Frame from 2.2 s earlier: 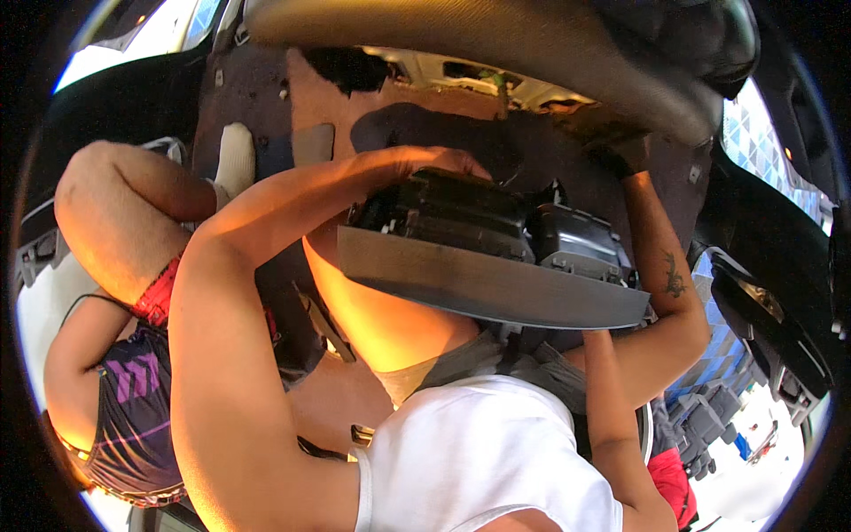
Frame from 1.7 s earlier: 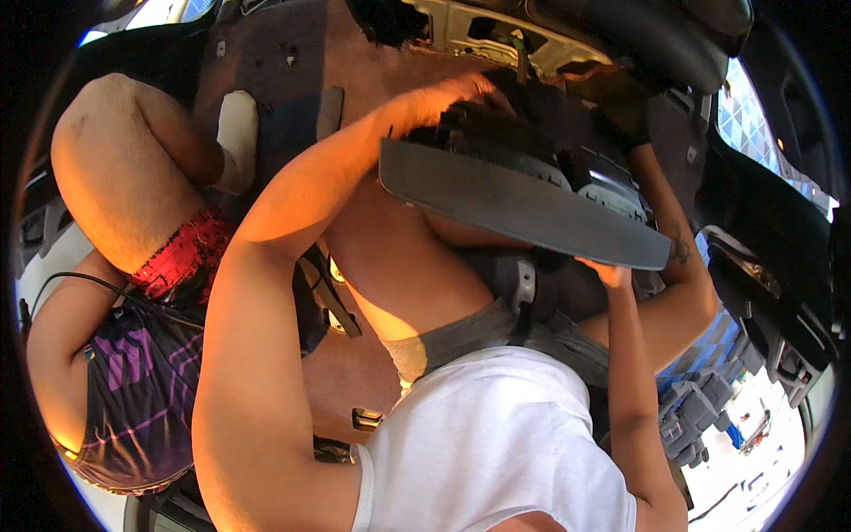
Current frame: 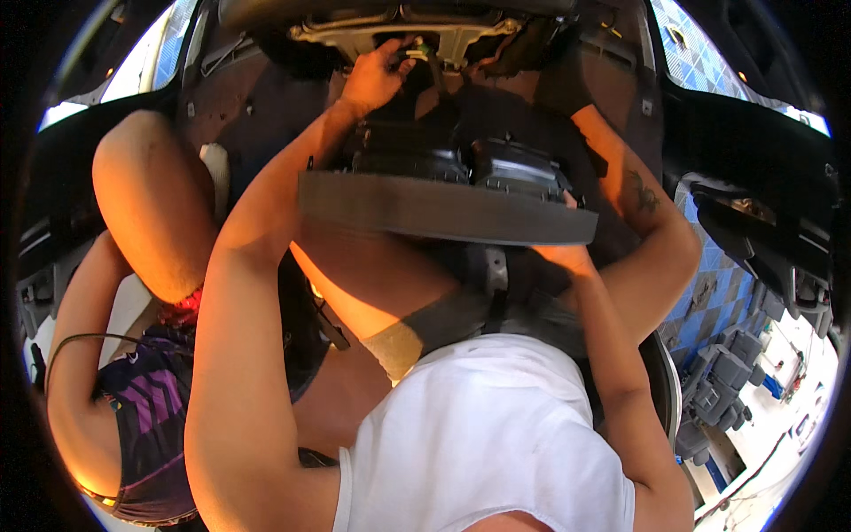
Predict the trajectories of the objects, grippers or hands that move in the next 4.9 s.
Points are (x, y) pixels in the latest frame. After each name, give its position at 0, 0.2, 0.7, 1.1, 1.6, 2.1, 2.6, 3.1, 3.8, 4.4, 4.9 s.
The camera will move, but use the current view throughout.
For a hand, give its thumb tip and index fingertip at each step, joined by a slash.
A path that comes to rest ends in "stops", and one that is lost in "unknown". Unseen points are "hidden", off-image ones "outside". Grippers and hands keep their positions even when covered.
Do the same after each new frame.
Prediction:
black plastic air vent panel: (449, 184) (468, 173) (510, 135) (534, 157) (502, 190) (523, 175) (528, 166) (536, 170) (511, 184) (484, 195) (469, 177)
left hand: (414, 61)/(410, 41) (394, 74)/(396, 53) (429, 84)/(452, 67) (437, 80)/(436, 65) (431, 113)/(427, 87) (423, 124)/(416, 107) (425, 125)/(420, 105) (423, 122)/(421, 105) (447, 101)/(437, 64) (424, 89)/(416, 73) (411, 86)/(410, 67)
right hand: (516, 241)/(525, 209) (520, 229)/(534, 197) (569, 201)/(577, 162) (572, 214)/(584, 168) (556, 237)/(582, 187) (580, 221)/(585, 191) (573, 216)/(583, 181) (579, 218)/(588, 188) (592, 204)/(583, 179) (547, 228)/(574, 176) (538, 222)/(555, 172)

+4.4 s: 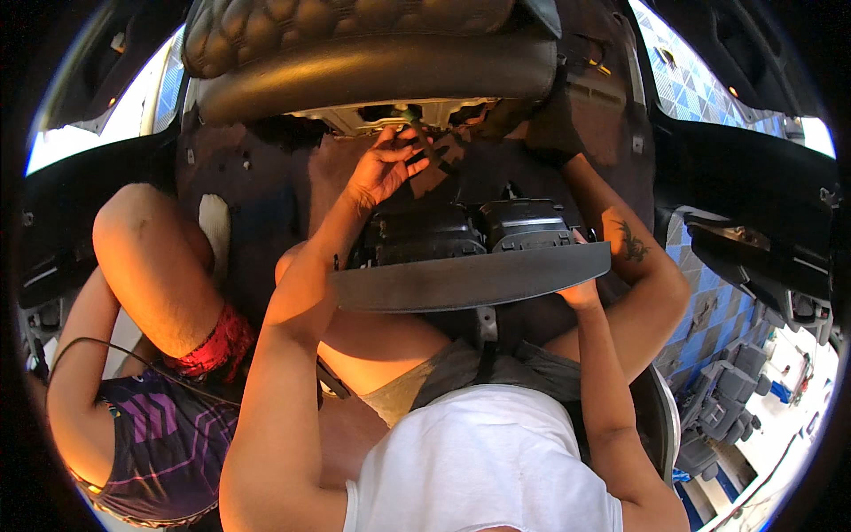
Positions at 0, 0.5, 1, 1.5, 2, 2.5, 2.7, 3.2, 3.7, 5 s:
black plastic air vent panel: (468, 253) (451, 239) (438, 244) (394, 198) (386, 218) (397, 178) (407, 161) (451, 202) (446, 207) (442, 208)
left hand: (406, 147)/(398, 130) (393, 144)/(391, 125) (376, 191)/(383, 180) (252, 203)/(283, 192) (260, 218)/(278, 209) (251, 211)/(268, 188) (269, 179)/(286, 161) (324, 228)/(315, 212) (321, 212)/(303, 194) (318, 204)/(294, 188)
right hand: (531, 283)/(558, 228) (521, 280)/(537, 229) (516, 260)/(545, 231) (507, 217)/(526, 186) (498, 238)/(515, 206) (535, 193)/(543, 168) (504, 205)/(531, 156) (561, 217)/(560, 189) (559, 238)/(565, 196) (569, 253)/(579, 211)

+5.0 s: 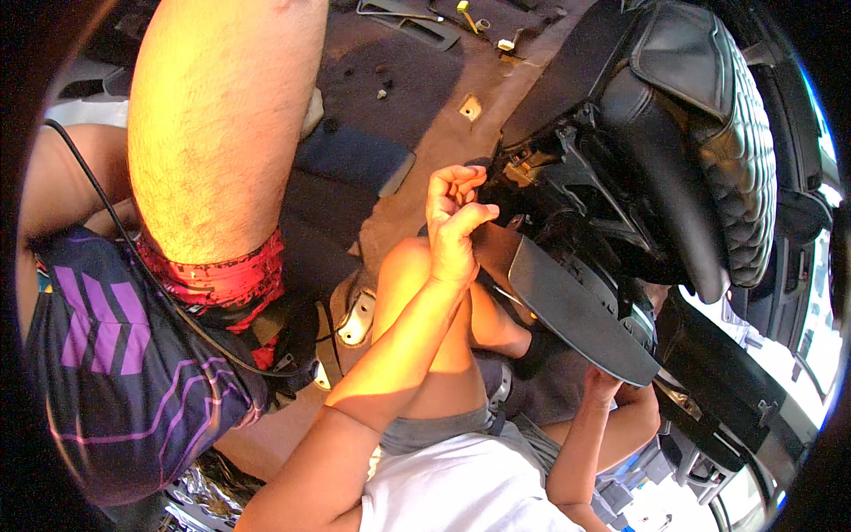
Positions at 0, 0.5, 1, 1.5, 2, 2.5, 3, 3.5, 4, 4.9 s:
black plastic air vent panel: (565, 286) (568, 290) (551, 288) (523, 292) (516, 257) (554, 215) (569, 213) (566, 223) (574, 225) (595, 219)
left hand: (490, 209)/(469, 169) (484, 212)/(479, 172) (461, 204)/(476, 171) (423, 167)/(453, 157) (414, 139)/(446, 134) (440, 112)/(468, 117) (468, 111)/(499, 121) (458, 123)/(491, 139) (498, 137)/(490, 131) (507, 137)/(500, 128)
right hand: (602, 363)/(622, 337) (607, 363)/(620, 337) (598, 350)/(608, 329) (589, 346)/(601, 327) (562, 320)/(612, 286) (590, 304)/(632, 253) (593, 294)/(618, 246) (586, 290)/(604, 258) (607, 288)/(618, 263) (619, 288)/(628, 264)

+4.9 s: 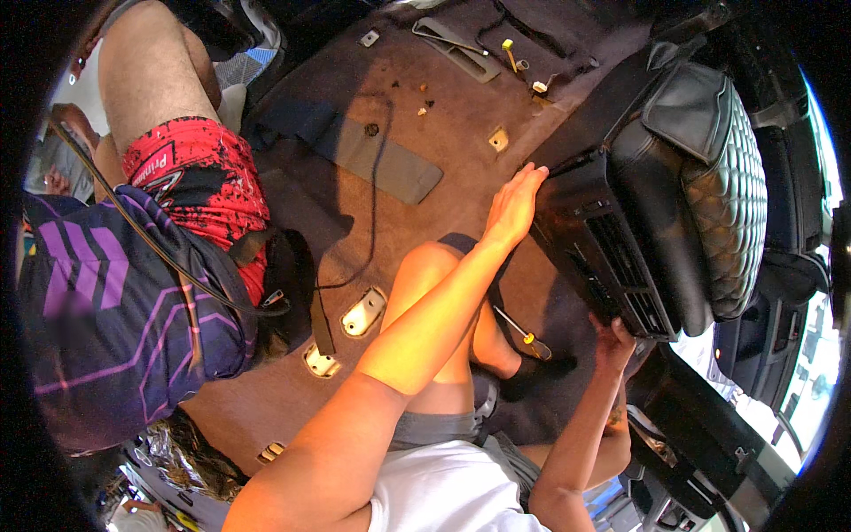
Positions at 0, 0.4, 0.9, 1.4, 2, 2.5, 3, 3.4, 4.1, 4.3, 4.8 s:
black plastic air vent panel: (601, 253) (612, 246) (617, 246) (601, 254) (590, 228) (601, 232) (593, 224) (603, 228) (602, 250) (614, 255) (630, 260)
left hand: (539, 168)/(530, 163) (573, 172)/(569, 139) (604, 188)/(572, 142) (573, 145)/(550, 109) (534, 86)/(531, 80) (561, 94)/(549, 74) (544, 86)/(536, 75) (558, 91)/(559, 91) (568, 144)/(542, 112) (629, 193)/(580, 112) (640, 207)/(601, 127)
right hand: (614, 320)/(624, 300) (614, 313)/(623, 294) (614, 309)/(626, 289) (638, 299)/(653, 283) (634, 277)/(667, 279) (643, 281)/(665, 277) (642, 276)/(665, 276) (655, 281)/(664, 277) (654, 295)/(662, 284) (666, 303)/(668, 290) (691, 329)/(681, 302)

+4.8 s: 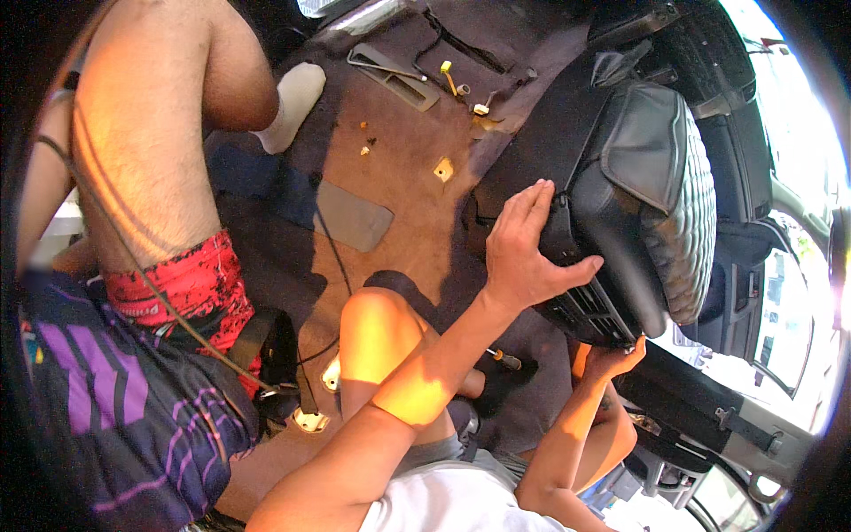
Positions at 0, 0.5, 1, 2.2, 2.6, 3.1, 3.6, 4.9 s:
black plastic air vent panel: (582, 293) (590, 296) (587, 288) (576, 289) (564, 286) (568, 302) (512, 344) (473, 343)
left hand: (589, 258)/(549, 182) (599, 255)/(553, 184) (568, 236)/(537, 189) (462, 206)/(478, 189) (473, 195)/(492, 193) (522, 239)/(522, 229) (443, 295)/(455, 306) (461, 210)/(459, 179)
right hand: (647, 337)/(636, 311) (657, 341)/(650, 318) (657, 335)/(648, 307) (659, 342)/(653, 317) (657, 340)/(646, 314) (641, 349)/(629, 318) (574, 385)/(564, 370) (523, 399)/(525, 396)

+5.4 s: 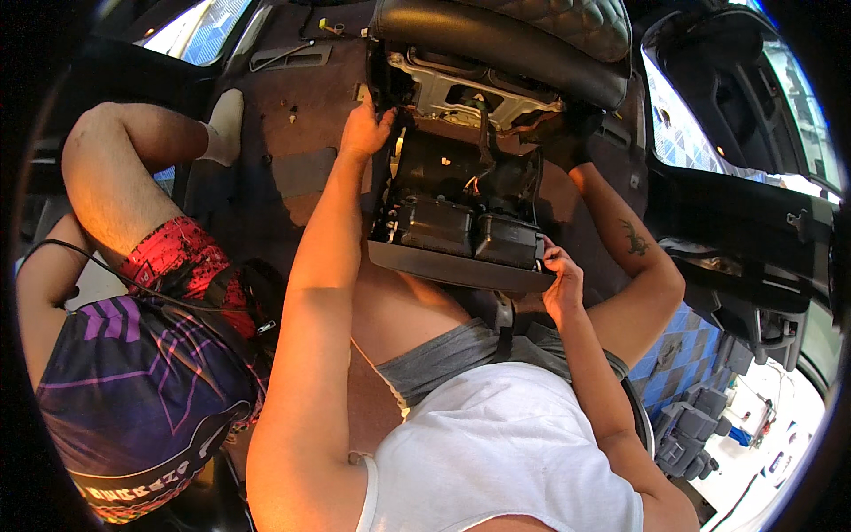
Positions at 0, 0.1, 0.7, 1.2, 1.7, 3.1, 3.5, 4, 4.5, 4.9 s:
left hand: (390, 111)/(376, 90) (393, 109)/(379, 92) (398, 106)/(385, 89) (395, 104)/(384, 82) (394, 92)/(382, 53) (396, 92)/(383, 42) outside outside/(411, 6) (361, 38)/(376, 32) (358, 40)/(376, 41)
right hand: (550, 263)/(548, 257) (547, 260)/(545, 253) (539, 261)/(535, 241) (545, 258)/(538, 235) (551, 259)/(542, 232) (564, 256)/(553, 234) (559, 259)/(548, 236) (551, 260)/(541, 238) (636, 112)/(617, 105) (588, 78)/(556, 69)

